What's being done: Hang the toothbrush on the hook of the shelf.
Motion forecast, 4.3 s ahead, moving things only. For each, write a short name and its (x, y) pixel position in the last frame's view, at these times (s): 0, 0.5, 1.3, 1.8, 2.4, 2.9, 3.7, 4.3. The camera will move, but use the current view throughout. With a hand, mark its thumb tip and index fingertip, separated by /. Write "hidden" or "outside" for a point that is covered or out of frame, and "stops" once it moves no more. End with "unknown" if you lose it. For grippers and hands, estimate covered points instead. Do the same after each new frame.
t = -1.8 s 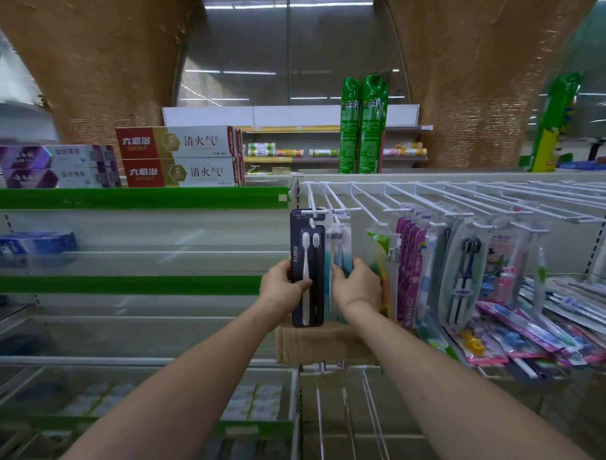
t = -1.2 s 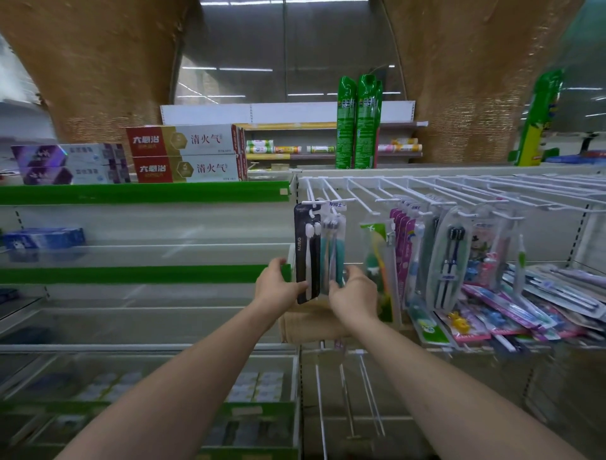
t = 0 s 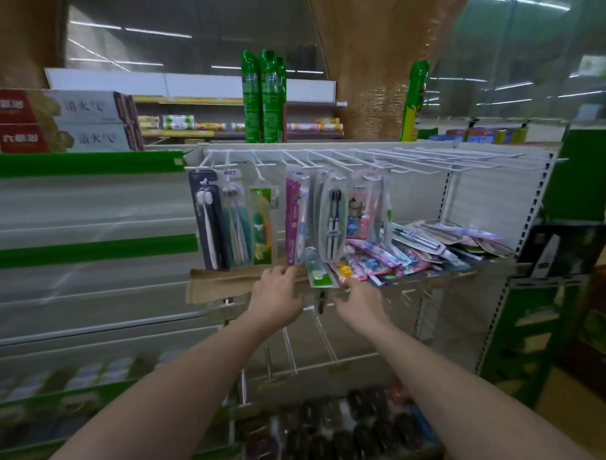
green toothbrush pack: (318, 268) (318, 268) (321, 270) (325, 279) (324, 304) (281, 284) (259, 233) (261, 231)
pink children's toothbrush pack with yellow toy: (346, 270) (346, 270) (343, 266) (349, 271) (356, 298) (331, 286) (299, 240) (298, 238)
left hand: (302, 292)/(296, 265) (328, 272)/(315, 269) (330, 274)/(314, 274) (330, 288)/(325, 285) (337, 307)/(321, 309) (295, 298)/(281, 289) (267, 240)/(255, 233) (267, 241)/(257, 236)
right hand: (337, 295)/(342, 286) (354, 285)/(356, 277) (334, 266)/(349, 275) (346, 276)/(358, 280) (351, 320)/(365, 306) (328, 315)/(334, 303) (287, 257)/(310, 247) (287, 252)/(309, 243)

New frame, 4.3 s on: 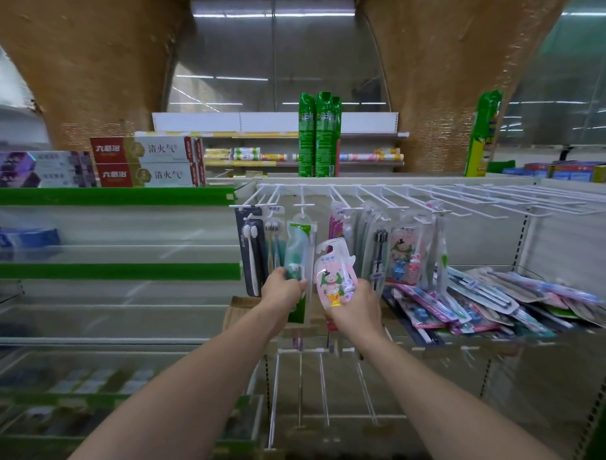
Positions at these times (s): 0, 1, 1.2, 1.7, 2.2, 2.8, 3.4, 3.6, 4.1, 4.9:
pink children's toothbrush pack with yellow toy: (336, 280) (376, 297) (404, 295) (431, 264) (423, 261) (421, 263) (417, 260) (411, 253) (407, 255) (405, 252)
left hand: (303, 279)/(294, 272) (328, 291)/(312, 278) (346, 297)/(336, 287) (375, 284)/(363, 269) (380, 280)/(368, 262) (382, 275)/(374, 255) (377, 278)/(372, 260) (377, 278)/(371, 258) (375, 293)/(366, 265) (415, 324)/(408, 306)
right hand: (322, 294)/(348, 286) (362, 322)/(390, 306) (390, 337)/(416, 308) (426, 299)/(444, 272) (409, 289)/(432, 264) (410, 289)/(438, 258) (405, 283)/(435, 258) (400, 277)/(425, 256) (398, 285)/(423, 266) (468, 336)/(482, 327)

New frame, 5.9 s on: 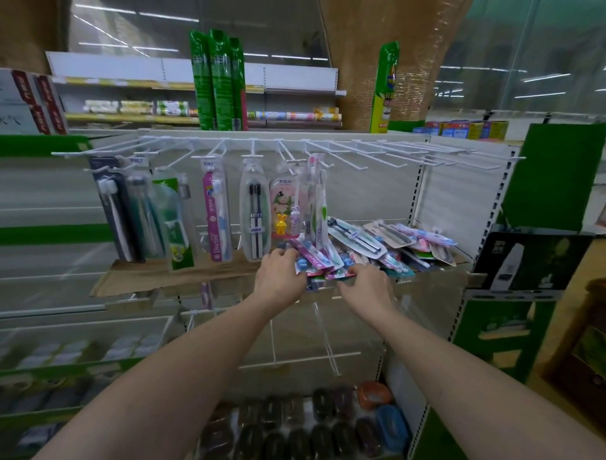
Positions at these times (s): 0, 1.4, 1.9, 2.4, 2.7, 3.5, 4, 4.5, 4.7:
magenta pack with blue toothbrush: (311, 254) (308, 247) (307, 258) (303, 278) (284, 282) (209, 254) (179, 244) (163, 236) (160, 239)
magenta pack with green toothbrush: (330, 254) (339, 248) (346, 263) (343, 279) (327, 276) (265, 246) (234, 233) (219, 222) (213, 223)
left hand: (303, 271)/(297, 253) (306, 243)/(302, 248) (302, 255)/(305, 263) (309, 286)/(301, 288) (290, 291)/(279, 291) (218, 271)/(206, 261) (191, 258)/(178, 248) (183, 255)/(170, 240) (182, 257)/(169, 241)
right hand: (339, 280)/(348, 273) (337, 254)/(343, 256) (348, 270)/(347, 271) (347, 294)/(343, 292) (334, 310)/(339, 295) (275, 281)/(280, 275) (242, 265)/(248, 259) (226, 254)/(234, 247) (222, 252)/(225, 248)

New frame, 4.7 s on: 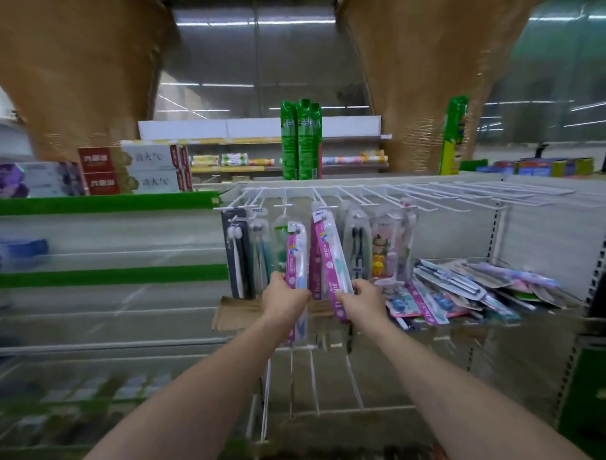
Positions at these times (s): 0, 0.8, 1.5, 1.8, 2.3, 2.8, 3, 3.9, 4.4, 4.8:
magenta pack with blue toothbrush: (296, 279) (307, 274) (326, 270) (322, 266) (325, 262) (321, 253) stops
magenta pack with green toothbrush: (332, 265) (326, 251) (326, 251) hidden hidden hidden hidden hidden hidden hidden
left hand: (311, 296)/(298, 281) (315, 295)/(307, 273) (330, 297)/(325, 274) (329, 292)/(323, 272) (331, 284)/(327, 262) (324, 276)/(318, 260) (326, 276)/(318, 265) (316, 305)/(313, 297) (350, 328)/(347, 321) (386, 328)/(381, 323)
right hand: (338, 291)/(341, 287) (335, 288)/(344, 291) (340, 292)/(351, 298) (337, 288)/(346, 289) (341, 290)/(351, 290) (340, 286)/(350, 282) (338, 289)/(345, 290) (348, 317)/(353, 316) (381, 338)/(387, 336) (419, 343)/(422, 336)

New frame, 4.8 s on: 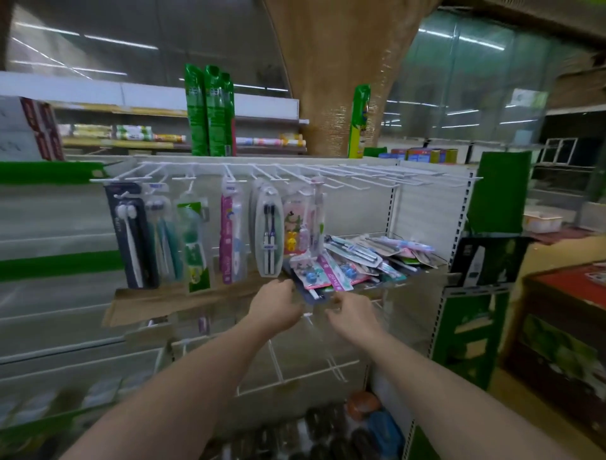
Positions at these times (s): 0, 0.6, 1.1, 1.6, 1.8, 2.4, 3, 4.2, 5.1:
magenta pack with pale green toothbrush: (334, 271) (334, 271) (334, 271) (334, 271) (334, 271) (335, 268) (341, 260) (367, 268) (288, 273)
oval pack with two dark toothbrushes: (353, 251) (353, 251) (353, 251) (348, 247) (348, 248) (355, 243) (364, 243) (386, 251) (325, 265)
left hand: (296, 299)/(292, 295) (334, 280)/(327, 280) (333, 266)/(329, 270) (339, 258)/(326, 264) (340, 259)/(325, 264) (340, 257)/(328, 263) (343, 247)/(333, 253) (365, 265)/(359, 260) (294, 272)/(282, 263)
right hand: (325, 308)/(329, 301) (368, 280)/(368, 280) (367, 253)/(368, 249) (350, 258)/(356, 246) (349, 260)/(355, 250) (352, 253)/(361, 245) (355, 248)/(367, 246) (381, 259)/(382, 253) (321, 269)/(324, 263)

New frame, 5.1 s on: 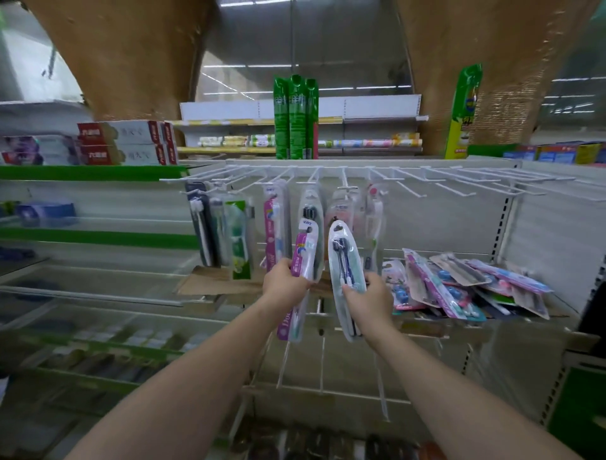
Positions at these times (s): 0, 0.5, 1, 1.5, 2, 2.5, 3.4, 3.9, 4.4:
magenta pack with pale green toothbrush: (298, 280) (243, 257) (249, 240) (258, 237) (260, 238) (267, 231) (274, 226) (265, 231) (265, 231)
oval pack with two dark toothbrushes: (347, 280) (304, 263) (306, 242) (308, 245) (308, 243) (309, 238) (310, 233) stops
left hand: (314, 280)/(303, 268) (269, 263)/(263, 250) (270, 246)/(266, 233) (276, 242)/(272, 231) (274, 241)/(271, 231) (279, 240)/(274, 234) (285, 244)/(278, 246) (274, 276)/(272, 280) (304, 304)/(300, 300)
right hand: (346, 283)/(352, 277) (306, 271)/(312, 267) (310, 249)/(313, 245) (310, 251)/(313, 246) (312, 249)/(313, 245) (311, 246)/(314, 244) (311, 248)/(317, 254) (317, 285)/(328, 281) (352, 317)/(362, 318)

